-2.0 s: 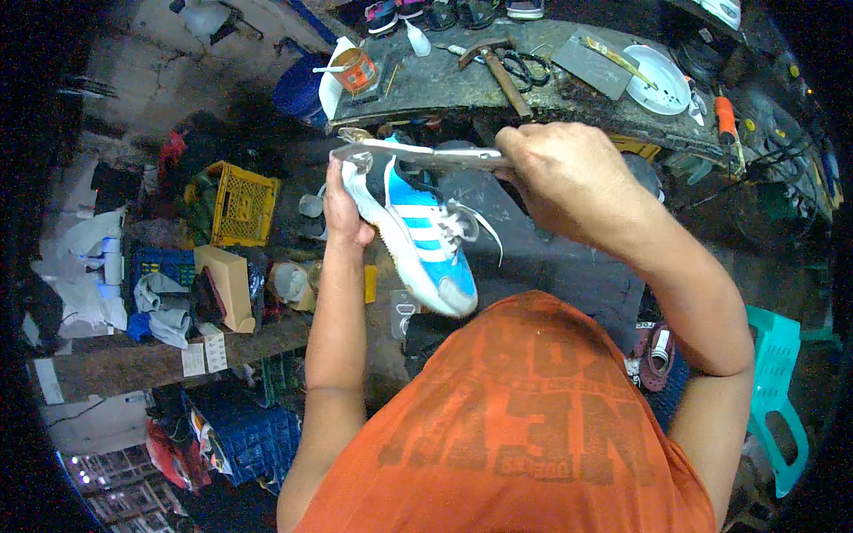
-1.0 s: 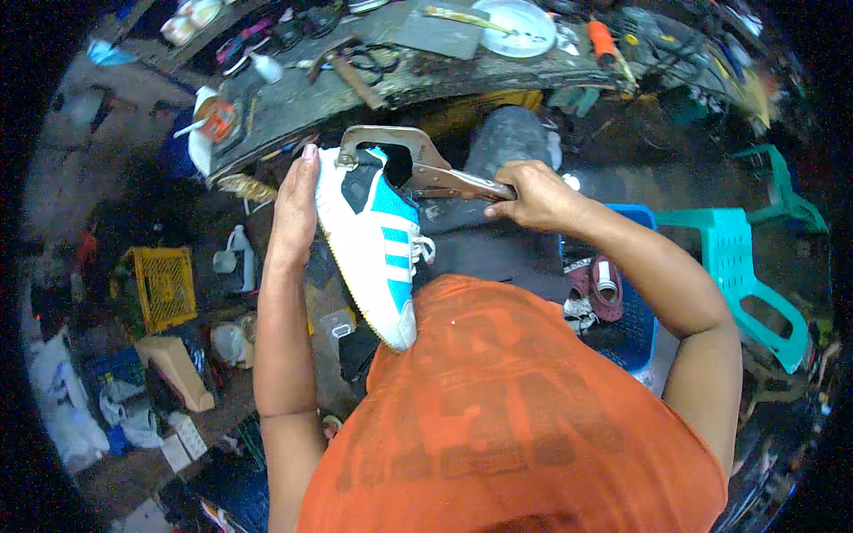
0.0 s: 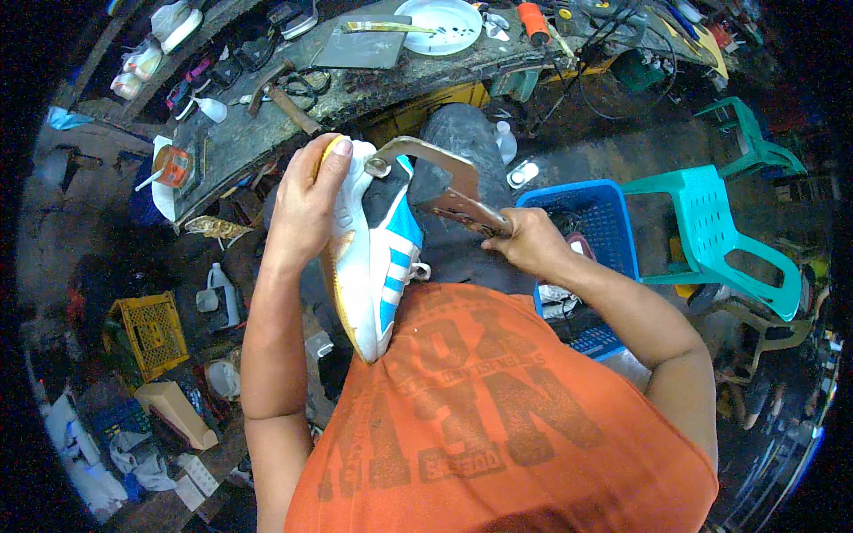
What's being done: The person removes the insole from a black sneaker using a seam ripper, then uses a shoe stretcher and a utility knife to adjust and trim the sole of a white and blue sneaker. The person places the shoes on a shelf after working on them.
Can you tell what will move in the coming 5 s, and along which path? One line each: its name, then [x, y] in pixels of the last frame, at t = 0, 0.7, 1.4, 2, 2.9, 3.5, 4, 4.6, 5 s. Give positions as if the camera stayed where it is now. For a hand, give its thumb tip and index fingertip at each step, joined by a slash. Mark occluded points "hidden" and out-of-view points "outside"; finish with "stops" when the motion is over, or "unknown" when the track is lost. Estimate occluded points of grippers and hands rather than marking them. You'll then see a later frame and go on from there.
white and blue sneaker: [372, 251] [338, 254] [373, 276] [392, 280] [394, 284] [394, 286] [393, 292] [370, 304] [386, 311]
metal locking C-clamp pliers: [457, 200] [535, 195] [498, 214] [492, 208] [480, 192] stops
left hand: [343, 147]/[335, 142] [268, 162]/[307, 142] [351, 184]/[394, 181] [415, 237]/[418, 195] [413, 241]/[414, 195] [401, 254]/[383, 191] [384, 238]/[382, 198] [360, 224]/[380, 206] [387, 234]/[396, 212]
right hand: [483, 249]/[496, 232] [557, 236]/[545, 234] [534, 239]/[543, 220] unknown

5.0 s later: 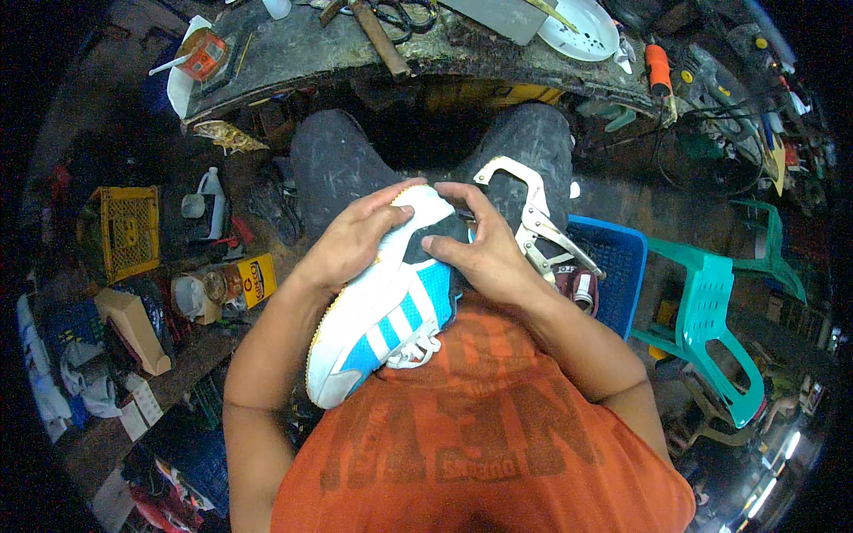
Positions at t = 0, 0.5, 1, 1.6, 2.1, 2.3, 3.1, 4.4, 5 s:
white and blue sneaker: [377, 296] [371, 294] [352, 270] [425, 235] [432, 247] [432, 242] [386, 214] [332, 164] [429, 147]
metal locking C-clamp pliers: [533, 227] [533, 227] [533, 227] [533, 227] [533, 227] [533, 227] [528, 220] [475, 205] [511, 200]
left hand: [408, 212]/[425, 188] [389, 208]/[410, 201] [343, 232]/[373, 164] [413, 291]/[392, 130] [434, 300]/[345, 127] [428, 283]/[399, 146] [400, 232]/[388, 96] [277, 90]/[334, 59] [429, 74]/[454, 67]
right hand: [425, 244]/[440, 192] [410, 236]/[421, 194] [486, 205]/[468, 191] [421, 279]/[479, 153] [431, 304]/[486, 167] [432, 296]/[487, 167] [524, 253]/[552, 196] [507, 295]/[492, 241] [509, 250]/[511, 235]

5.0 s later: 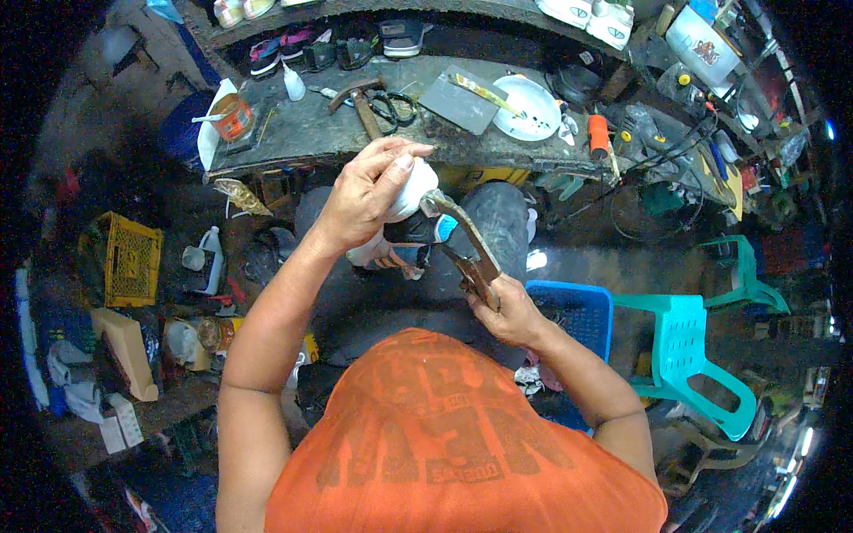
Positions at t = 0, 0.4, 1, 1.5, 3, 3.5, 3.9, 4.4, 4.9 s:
white and blue sneaker: [407, 213] [415, 218] [411, 227] [411, 226] [406, 221] [328, 190] [326, 255] [353, 239] [350, 240]
metal locking C-clamp pliers: [473, 260] [464, 256] [458, 263] [456, 261] [473, 272] [528, 264] [469, 275] [437, 281] [437, 281]
left hand: [407, 160]/[425, 155] [407, 165]/[421, 156] [399, 188]/[411, 165] [397, 190]/[409, 165] [394, 180]/[405, 159] [241, 126]/[283, 102] [220, 180]/[256, 150] [269, 181]/[300, 167] [227, 224]/[261, 202]
right hand: [474, 301]/[474, 288] [451, 305]/[461, 286] [444, 292]/[457, 285] [449, 289]/[454, 278] [480, 310]/[484, 300] [534, 312]/[532, 304] [534, 302]/[529, 312] [526, 257]/[538, 256] [426, 227]/[417, 205]

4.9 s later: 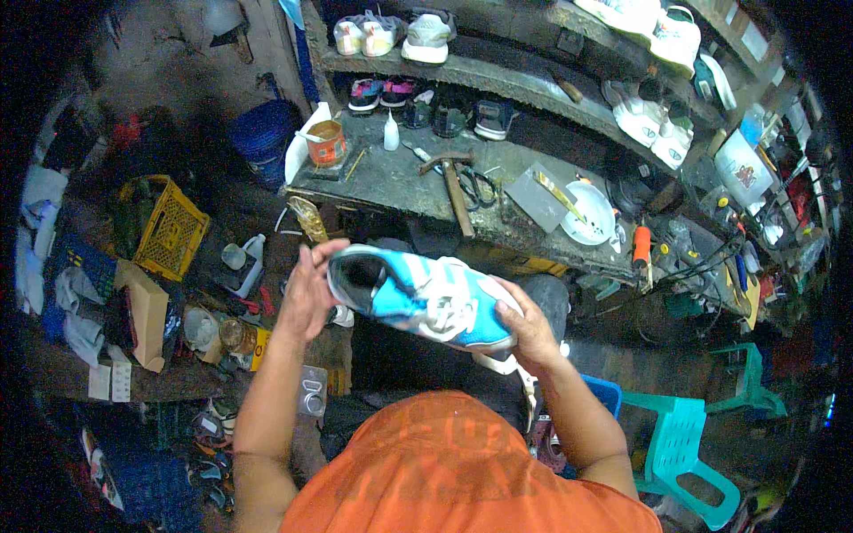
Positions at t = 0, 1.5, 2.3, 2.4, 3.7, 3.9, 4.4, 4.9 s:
white and blue sneaker: [424, 298] [352, 323] [366, 303] [369, 301] [397, 315] [384, 307] [361, 302] [343, 302]
metal locking C-clamp pliers: [520, 369] [520, 369] [520, 369] [520, 369] [520, 369] [526, 349] [563, 187] [500, 69]
left hand: [314, 247]/[346, 237] [283, 338]/[322, 341] [331, 286]/[345, 276] [332, 282]/[343, 270] [405, 289]/[404, 244] [383, 268]/[387, 233] [355, 240]/[367, 227] [318, 235]/[355, 229]
right hand: [495, 304]/[484, 282] [424, 279]/[414, 257] [380, 364]/[415, 279] [382, 362]/[416, 278] [472, 332]/[483, 294] [519, 398]/[552, 357] [572, 225]/[581, 213] [589, 132]/[598, 141]

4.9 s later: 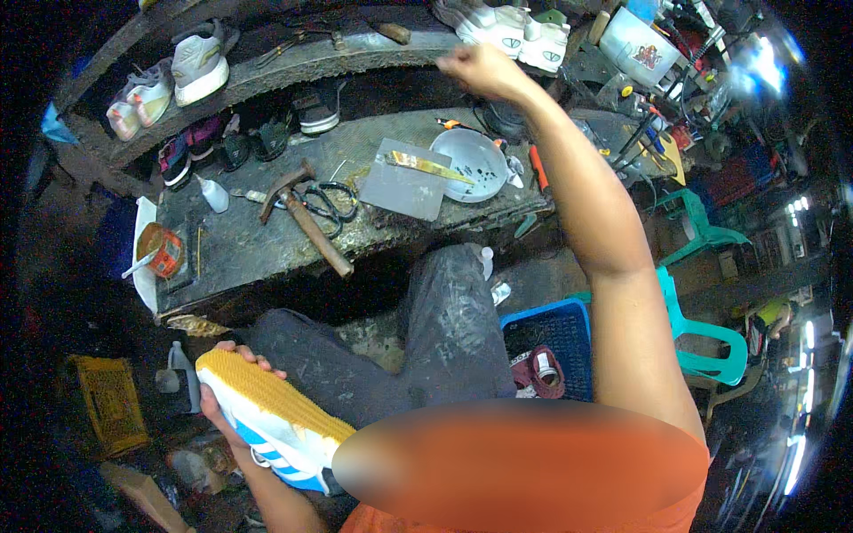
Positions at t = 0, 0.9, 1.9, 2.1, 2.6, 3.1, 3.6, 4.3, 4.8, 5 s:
white and blue sneaker: [273, 424] [331, 341] [373, 324] [362, 329] stops
orange and black utility knife: [450, 124] [450, 124] [454, 250] [436, 258] [407, 270] [397, 262] [395, 258] stops
left hand: [205, 383]/[233, 338] [266, 320]/[306, 255] [359, 268]/[364, 271] [352, 270]/[369, 272] [357, 270]/[370, 275] stops
right hand: [435, 69]/[450, 74] [473, 120]/[468, 103] [472, 274]/[446, 248] [449, 283]/[441, 267] [433, 284]/[414, 257] [423, 273]/[402, 249] [421, 271]/[400, 247] stops

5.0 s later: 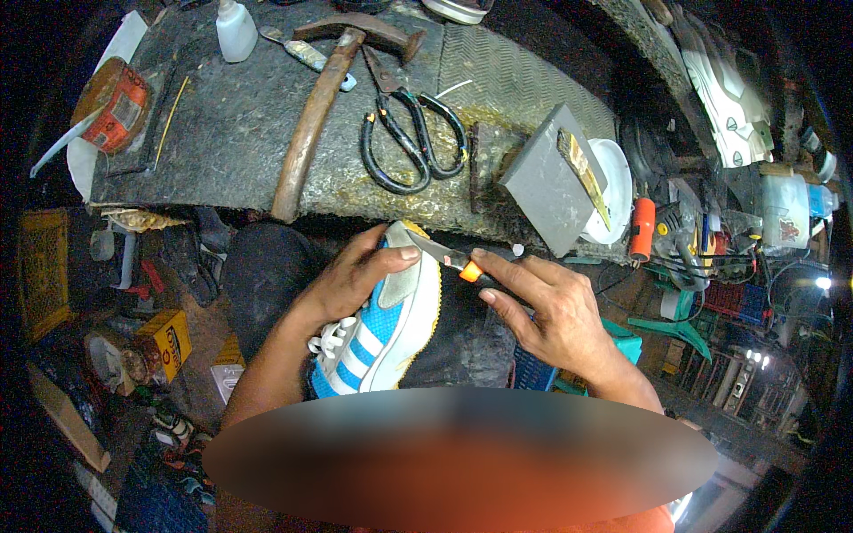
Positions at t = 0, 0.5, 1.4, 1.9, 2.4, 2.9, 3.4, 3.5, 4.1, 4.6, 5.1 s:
white and blue sneaker: [381, 314] [382, 315] [382, 314] [384, 318] [398, 468] [413, 508] [427, 497] [431, 491] [412, 476] [393, 530] outside
orange and black utility knife: [471, 270] [475, 276] [467, 267] [456, 249] [474, 400] [487, 450] [492, 448] [496, 442] [510, 450] [484, 490] [482, 509]
left hand: [410, 251]/[416, 252] [413, 251]/[417, 251] [411, 250]/[414, 247] [414, 260]/[423, 243] [413, 504]/[428, 405] outside [407, 529]/outside [412, 523]/outside outside/[361, 522] outside/[382, 524] outside
right hand: [492, 299]/[483, 257] [493, 303]/[486, 259] [488, 296]/[481, 252] [476, 283]/[482, 229] [422, 481]/[419, 379] [408, 505]/[441, 424] [406, 490]/[463, 424] [408, 485]/[465, 419] [424, 492]/[477, 435] [408, 522]/[443, 489] outside/[435, 522]

